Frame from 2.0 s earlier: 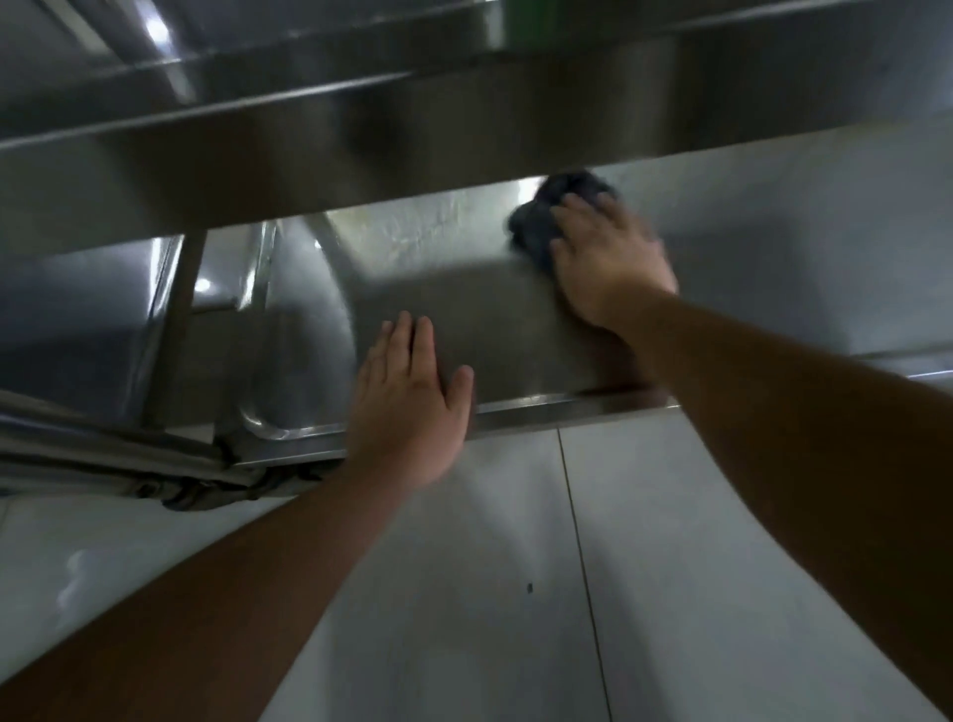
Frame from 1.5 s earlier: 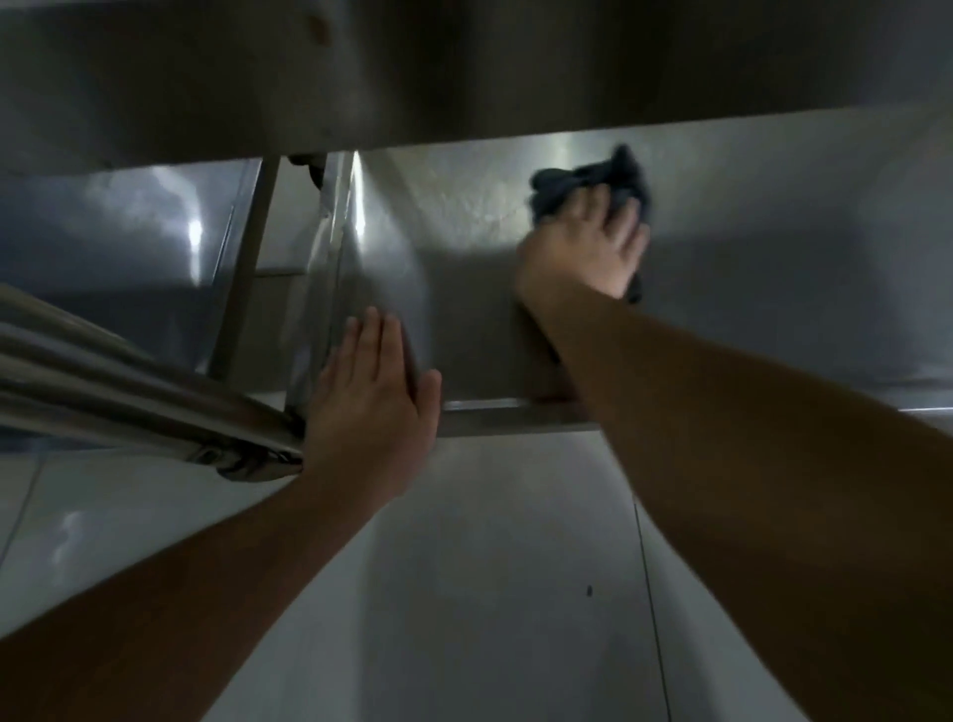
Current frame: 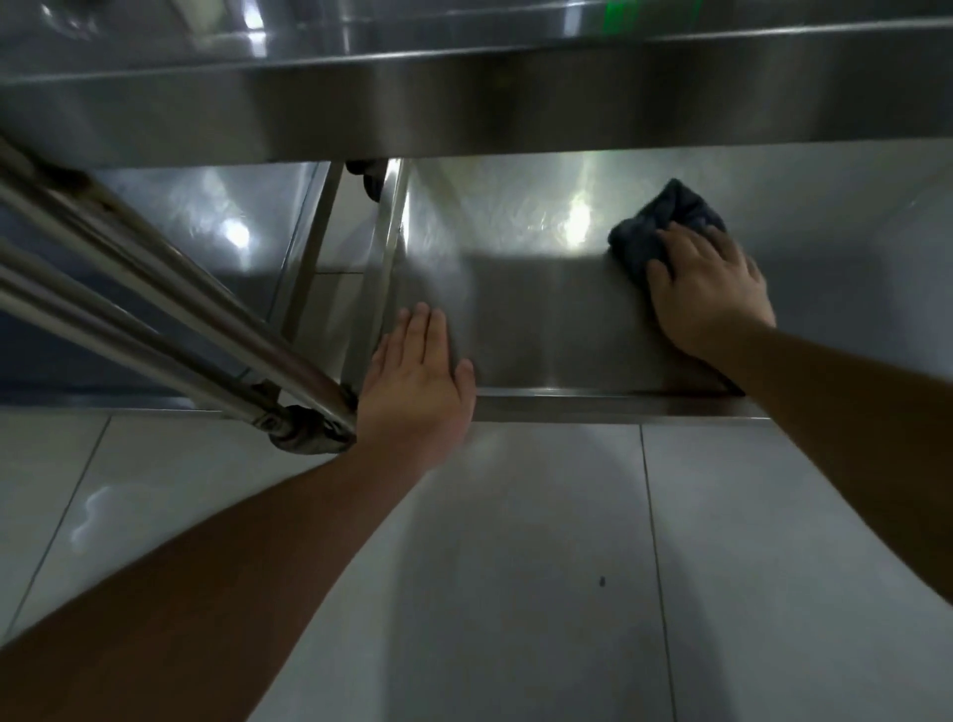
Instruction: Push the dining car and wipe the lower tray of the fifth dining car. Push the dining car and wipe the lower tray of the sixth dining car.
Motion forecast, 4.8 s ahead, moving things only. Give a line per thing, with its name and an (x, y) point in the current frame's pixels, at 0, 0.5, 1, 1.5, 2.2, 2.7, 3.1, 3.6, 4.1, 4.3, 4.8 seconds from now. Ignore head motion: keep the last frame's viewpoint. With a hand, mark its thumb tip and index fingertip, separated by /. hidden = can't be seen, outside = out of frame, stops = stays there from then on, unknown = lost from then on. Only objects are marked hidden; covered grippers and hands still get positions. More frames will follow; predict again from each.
dark gray cleaning cloth: (664, 235) (688, 351) (705, 418) outside hidden hidden hidden hidden hidden hidden hidden
left hand: (462, 357)/(430, 312) (479, 355)/(450, 312) (586, 484)/(578, 427) outside unknown
right hand: (651, 260)/(659, 233) (669, 405)/(669, 344) (710, 452)/(689, 416) outside unknown

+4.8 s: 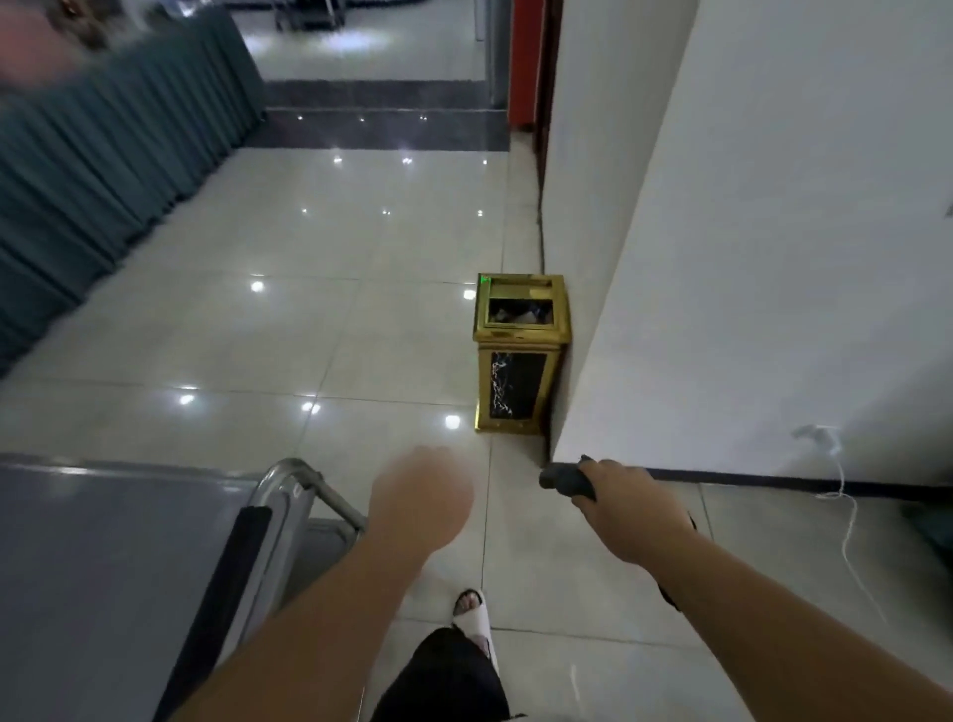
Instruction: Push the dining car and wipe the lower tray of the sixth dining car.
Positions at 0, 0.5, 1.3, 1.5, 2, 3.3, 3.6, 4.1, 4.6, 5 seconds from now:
dark gray cleaning cloth: (572, 479) (493, 315) (311, 249) (252, 263) (142, 308) (274, 419) (294, 466) (313, 543) (332, 564) (359, 577)
left hand: (466, 473)/(448, 455) (403, 325)/(390, 321) (249, 294)/(229, 307) (212, 308)/(193, 325) (126, 336)/(114, 359) (315, 404)/(328, 420) (321, 451)/(331, 469) (343, 526)/(349, 542) (352, 535)/(354, 550) (383, 535)/(393, 541)
right hand: (573, 489)/(569, 475) (492, 321)/(494, 319) (314, 248)/(318, 249) (254, 263)/(250, 264) (145, 301)/(143, 307) (279, 418)/(281, 422) (296, 462)/(294, 466) (317, 535)/(313, 544) (336, 557)/(333, 567) (362, 567)/(357, 585)

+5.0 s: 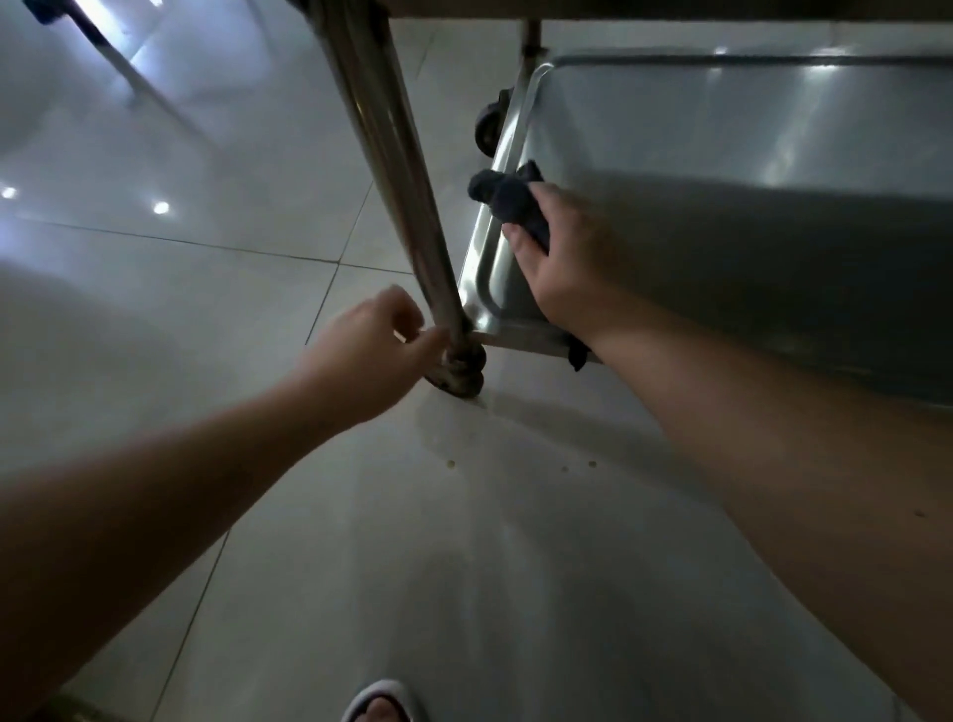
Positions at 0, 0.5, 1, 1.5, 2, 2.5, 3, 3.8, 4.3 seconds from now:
dark gray cleaning cloth: (515, 205) (605, 267) (491, 256) (530, 150) (574, 127) (490, 187) (523, 295) (843, 343) outside
left hand: (451, 328)/(430, 325) (475, 243)/(475, 259) (468, 264)/(460, 278) (467, 265)/(456, 282) (468, 267)/(458, 285) (470, 271)/(457, 284) (458, 271)/(444, 276) (747, 399)/(743, 375) outside
right hand: (508, 226)/(522, 197) (604, 296)/(607, 259) (494, 291)/(477, 255) (520, 169)/(527, 148) (557, 141)/(569, 112) (483, 204)/(474, 180) (531, 344)/(518, 300) (873, 392)/(819, 342) outside

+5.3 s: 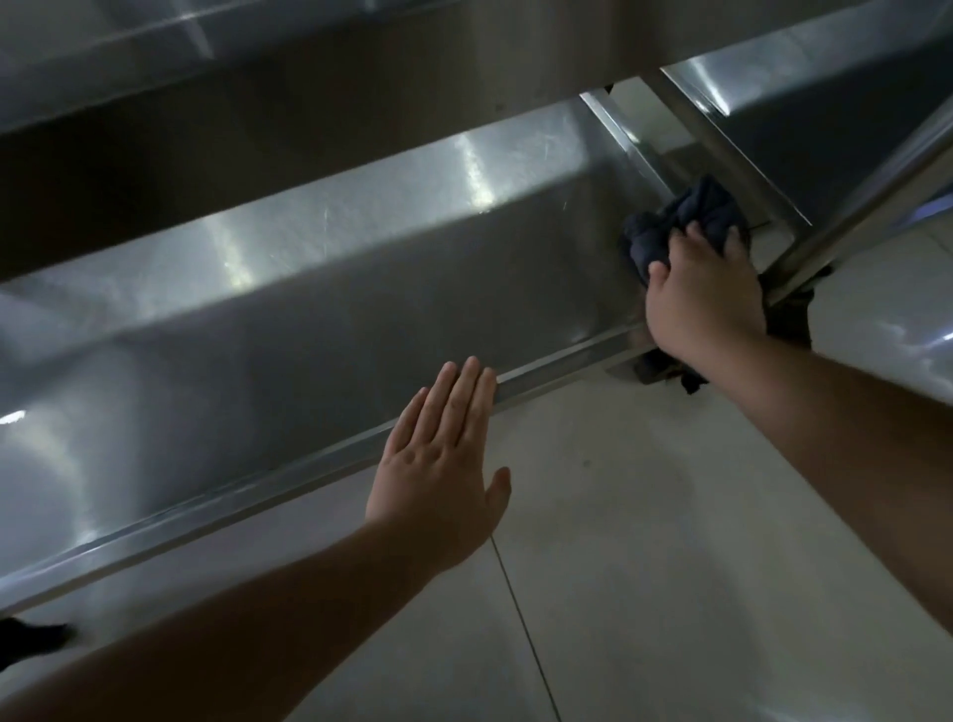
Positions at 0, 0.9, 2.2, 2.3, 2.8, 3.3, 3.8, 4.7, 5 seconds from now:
dark gray cleaning cloth: (688, 235) (573, 195) (610, 208) (607, 201) (406, 266) (216, 301) (561, 225) (313, 239) (93, 331)
left hand: (513, 460)/(480, 364) (513, 471)/(480, 370) (467, 466)/(451, 363) (406, 482)/(366, 386) (292, 500)/(247, 427) (306, 495)/(246, 425) (183, 509)/(139, 436) (16, 531)/outside (17, 530)/outside
right hand: (660, 262)/(676, 235) (578, 218)/(567, 190) (598, 229)/(607, 203) (577, 220)/(596, 202) (412, 291)/(407, 260) (203, 334)/(211, 303) (543, 251)/(572, 245) (285, 263)/(313, 236) (91, 379)/(96, 329)

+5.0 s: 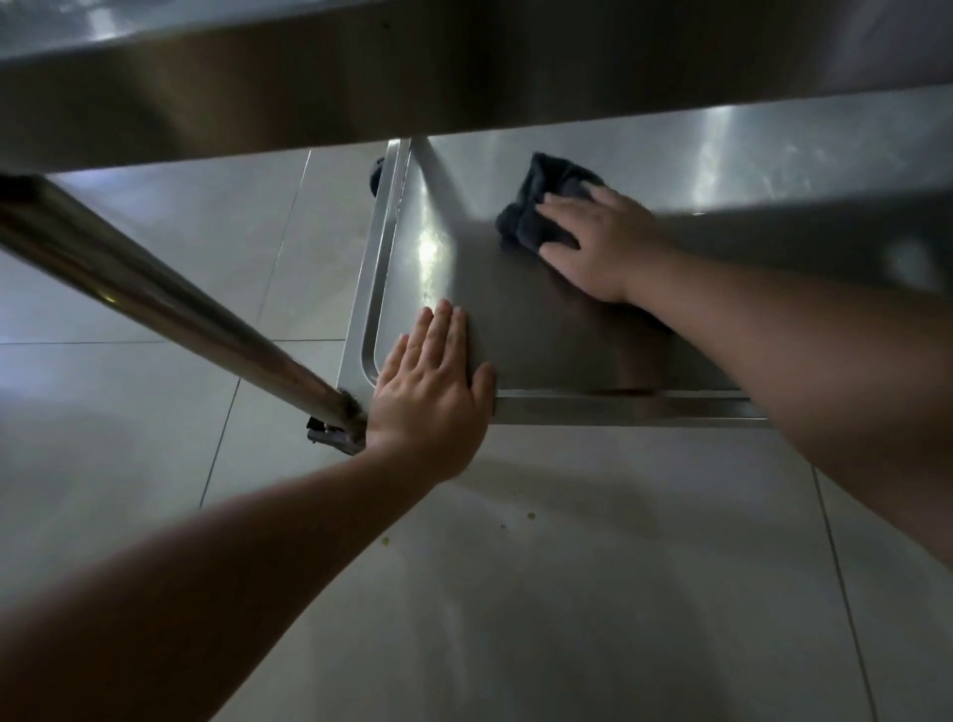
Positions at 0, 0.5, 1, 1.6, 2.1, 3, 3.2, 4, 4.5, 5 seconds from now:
dark gray cleaning cloth: (551, 205) (569, 358) (604, 402) hidden hidden hidden hidden hidden hidden hidden
left hand: (487, 357)/(453, 302) (492, 350)/(456, 301) (528, 360)/(494, 309) unknown
right hand: (540, 248)/(538, 206) (571, 436)/(546, 351) (632, 445)/(586, 405) unknown

